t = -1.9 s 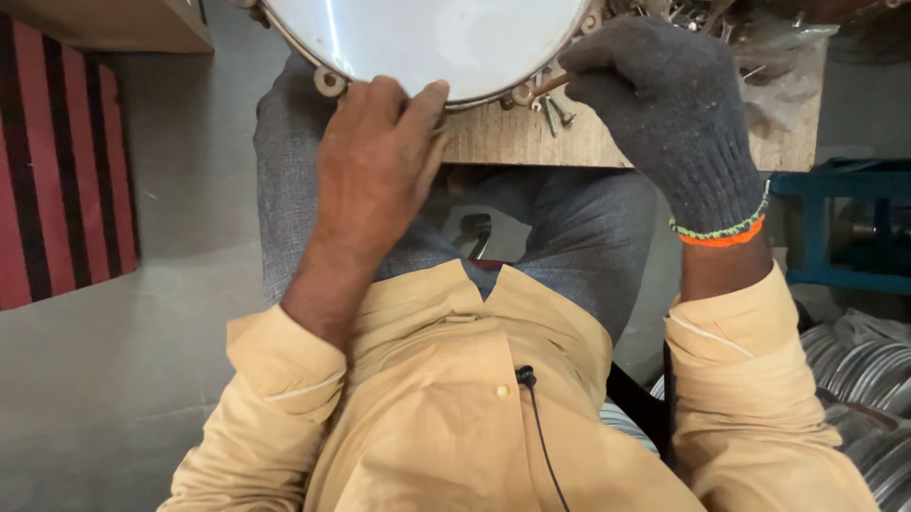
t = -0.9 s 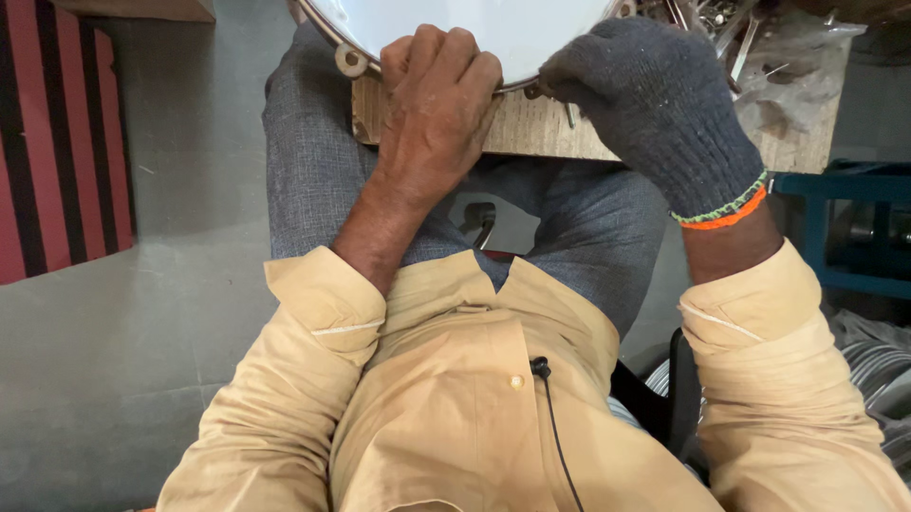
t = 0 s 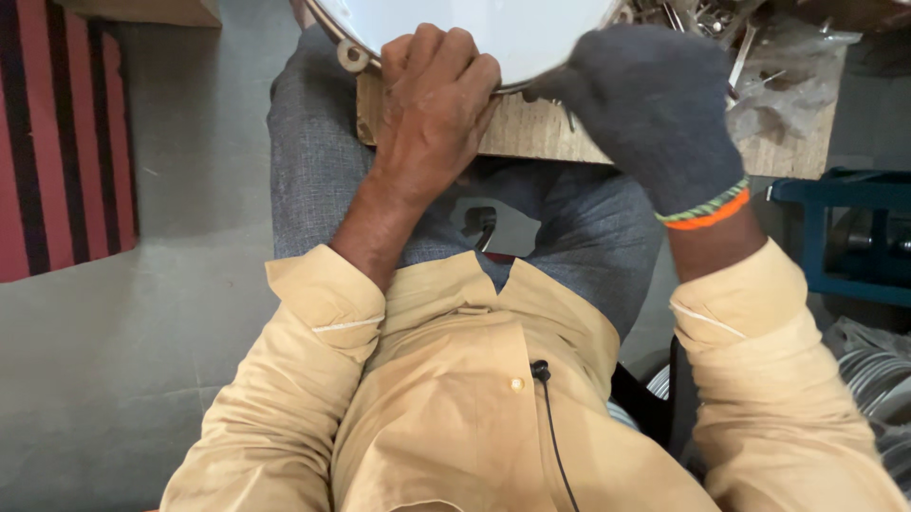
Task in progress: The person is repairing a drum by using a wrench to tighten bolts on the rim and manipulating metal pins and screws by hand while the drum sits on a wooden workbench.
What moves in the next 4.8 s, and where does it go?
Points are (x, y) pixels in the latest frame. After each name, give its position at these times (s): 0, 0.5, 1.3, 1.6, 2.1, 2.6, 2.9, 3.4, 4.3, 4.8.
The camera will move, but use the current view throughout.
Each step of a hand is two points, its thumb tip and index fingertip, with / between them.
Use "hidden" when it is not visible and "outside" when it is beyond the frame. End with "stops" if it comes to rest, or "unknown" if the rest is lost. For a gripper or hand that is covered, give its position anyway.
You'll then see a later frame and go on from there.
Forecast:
white-headed drum with metal rim: (464, 21) (461, 24) outside outside outside outside outside outside outside outside
rusty brown bolt: hidden (557, 81) hidden hidden (550, 118) (547, 100) hidden hidden hidden (565, 80)
left hand: (492, 94)/(486, 87) (488, 99)/(484, 86) (557, 98)/(520, 78) (547, 108)/(551, 79) (549, 85)/(548, 67) (562, 73)/(548, 46) (553, 78)/(538, 60) (587, 71)/(568, 49) (559, 57)/(531, 46) (548, 85)/(566, 75)
right hand: (542, 88)/(587, 86) (555, 95)/(577, 73) (533, 188)/(522, 185) (541, 187)/(526, 185) (592, 196)/(586, 186) (663, 226)/(680, 243) (665, 229)/(666, 241) (709, 274)/(708, 272) (658, 188)/(654, 175) (681, 150)/(673, 133)

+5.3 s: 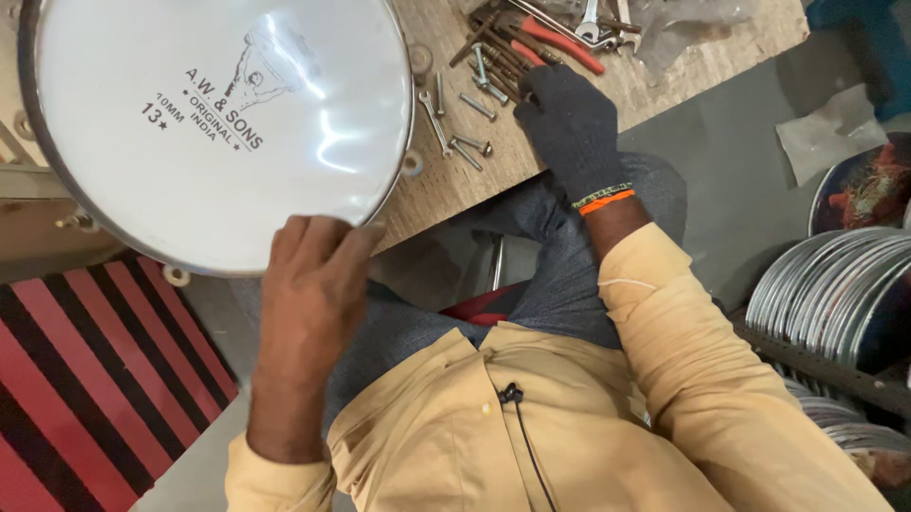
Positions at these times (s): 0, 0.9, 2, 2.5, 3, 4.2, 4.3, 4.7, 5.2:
white-headed drum with metal rim: (219, 111) (220, 104) (233, 100) (222, 98) (216, 103) (227, 124) (230, 127) (230, 129) (250, 162)
rusty brown bolt: (377, 228) (309, 264) (303, 271) (304, 256) (298, 250) (299, 254) (299, 255) (296, 255) (283, 262)
left hand: (362, 249)/(373, 227) (309, 270)/(281, 275) (291, 282)/(294, 276) (303, 262)/(282, 277) (296, 262)/(279, 252) (293, 256)/(278, 260) (293, 260)/(278, 261) (291, 261)/(276, 256) (280, 270)/(266, 255)
right hand: (517, 106)/(523, 87) (557, 92)/(560, 80) (541, 67)/(540, 33) (595, 24)/(583, 14) (538, 104)/(542, 83) (471, 146)/(472, 124) (482, 141)/(483, 121) (475, 106)/(465, 95) (485, 105)/(481, 94)

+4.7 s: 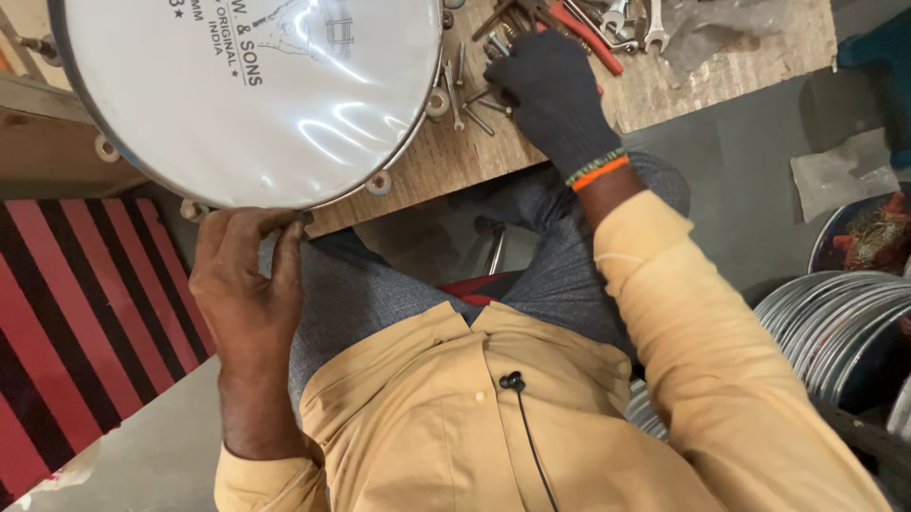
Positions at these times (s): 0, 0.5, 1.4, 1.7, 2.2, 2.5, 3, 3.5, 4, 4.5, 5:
white-headed drum with metal rim: (248, 68) (266, 109) (252, 171) (270, 152) (276, 156) (280, 160) (278, 158) (270, 155) (272, 148) (250, 151) (239, 113)
silver hex bolt: hidden (509, 88) (370, 233) (311, 210) (320, 209) (324, 205) (332, 200) (339, 194) (333, 198) (336, 195) (340, 172)
left hand: (296, 224)/(282, 217) (285, 231)/(272, 214) (343, 275)/(309, 248) (321, 204)/(307, 198) (314, 208)/(312, 198) (319, 209)/(314, 198) (318, 207)/(312, 199) (313, 208)/(306, 198) (322, 208)/(309, 203) (332, 209)/(302, 192) (360, 174)/(318, 173)
right hand: (504, 85)/(496, 72) (525, 85)/(522, 73) (381, 225)/(373, 210) (330, 204)/(317, 190) (338, 201)/(325, 196) (348, 198)/(335, 195) (345, 208)/(380, 184) (337, 212)/(360, 184) (336, 204)/(340, 191) (421, 113)/(433, 119) (404, 68)/(419, 98)

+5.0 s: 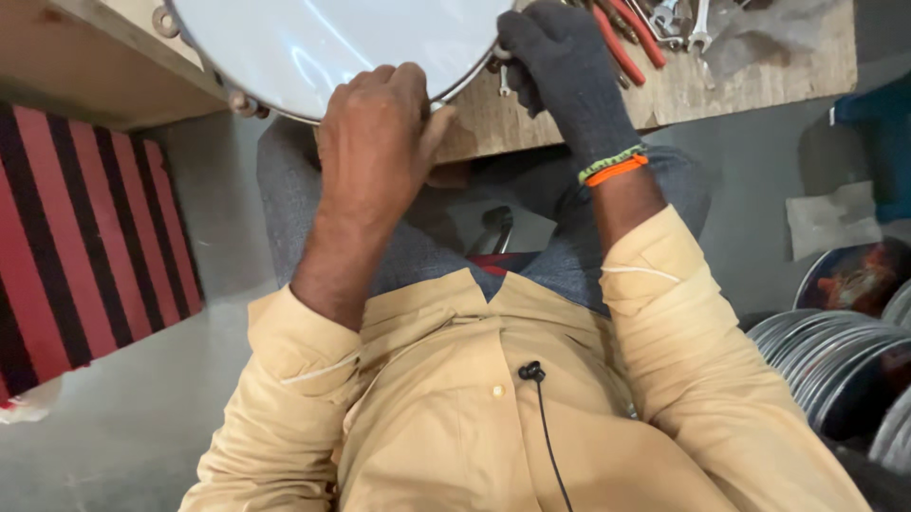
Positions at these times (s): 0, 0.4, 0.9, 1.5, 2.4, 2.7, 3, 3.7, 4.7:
white-headed drum with metal rim: (346, 31) (325, 7) outside outside outside outside outside outside outside
silver hex bolt: (436, 107) (433, 98) hidden hidden hidden (446, 83) hidden hidden (368, 42)
left hand: (450, 113)/(413, 104) (447, 101)/(411, 98) (447, 98)/(411, 99) (453, 119)/(460, 108) (444, 109)/(409, 99) (428, 115)/(440, 86) (427, 124)/(435, 111) (445, 102)/(412, 106) (313, 127)/(332, 135)
right hand: (511, 15)/(513, 51) (504, 15)/(498, 54) (507, 15)/(499, 53) (513, 19)/(510, 57) (510, 29)/(504, 59) (505, 31)/(499, 66) (502, 32)/(496, 66) (511, 29)/(503, 62) (522, 43)/(505, 58)

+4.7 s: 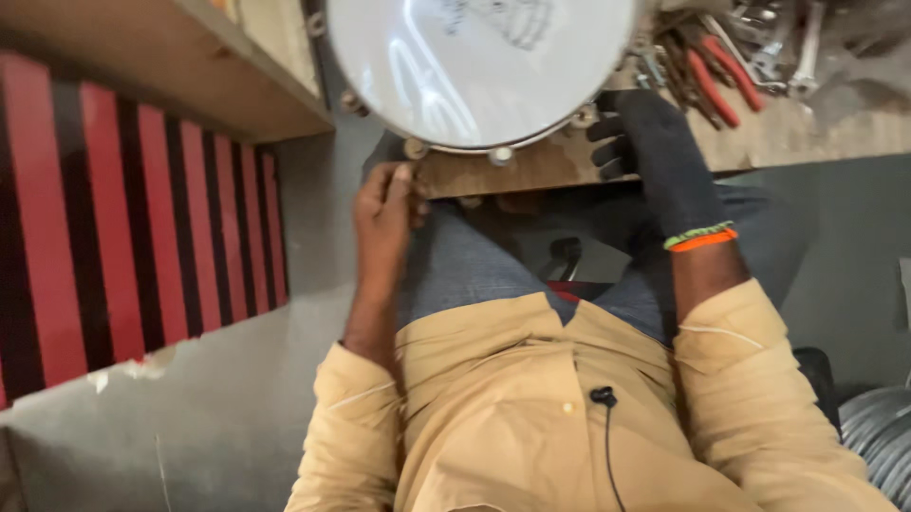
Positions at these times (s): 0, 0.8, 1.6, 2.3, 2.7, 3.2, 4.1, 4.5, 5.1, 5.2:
white-headed drum with metal rim: (481, 43) (476, 38) (431, 39) (458, 57) (458, 57) (436, 78) (463, 97) stops
silver hex bolt: hidden hidden hidden hidden hidden (657, 85) (494, 152) (496, 153) (488, 144) (487, 145)
left hand: (403, 170)/(417, 176) (530, 157)/(535, 106) (499, 144)/(527, 108) (393, 164)/(393, 138) (349, 221)/(350, 203) (474, 161)/(484, 133) (480, 168)/(491, 135) (487, 161)/(493, 136) (479, 159)/(489, 136) (479, 157)/(488, 134)
right hand: (604, 105)/(586, 116) (608, 156)/(605, 130) (595, 113)/(591, 90) (623, 93)/(623, 78) (613, 77)/(614, 67) (690, 64)/(681, 60) (521, 156)/(514, 151) (523, 159)/(521, 150) (520, 151)/(508, 144) (520, 152)/(508, 146)

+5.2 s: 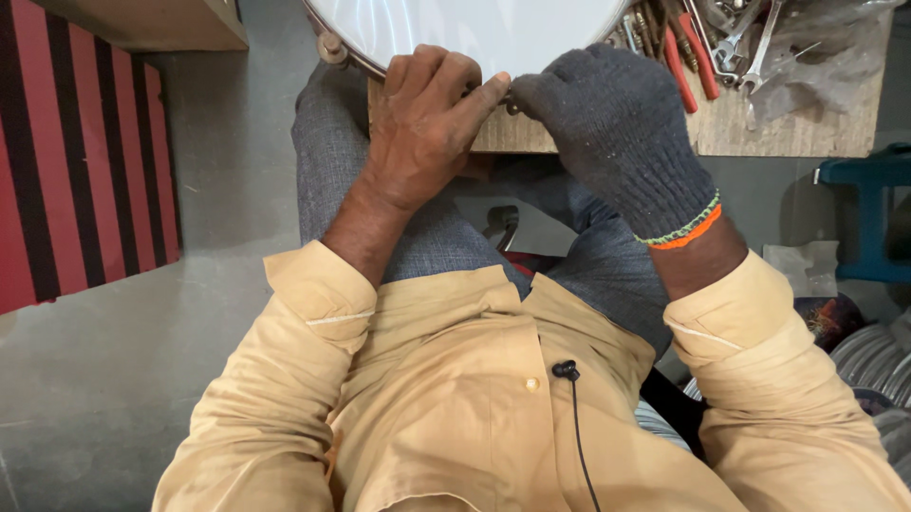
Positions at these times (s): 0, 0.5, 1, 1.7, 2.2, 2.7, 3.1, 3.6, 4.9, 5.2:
white-headed drum with metal rim: (467, 23) (471, 26) (473, 29) (466, 26) (465, 19) outside outside outside outside outside
silver hex bolt: (510, 88) (512, 95) (521, 94) (534, 93) (530, 95) (574, 61) stops
left hand: (484, 101)/(504, 73) (486, 109)/(505, 78) (481, 111)/(506, 73) (481, 102)/(504, 73) (488, 100)/(504, 79) (514, 72)/(511, 50) (570, 66)/(538, 56) (564, 69)/(525, 58) (563, 68)/(523, 41) (568, 60)/(552, 13)
right hand: (542, 103)/(529, 93) (536, 108)/(532, 97) (543, 102)/(524, 94) (519, 109)/(556, 75) (534, 94)/(564, 87) (705, 14)/(703, 3) outside/(595, 53) (643, 13)/(603, 61) (648, 7)/(599, 59) (641, 12)/(597, 61)

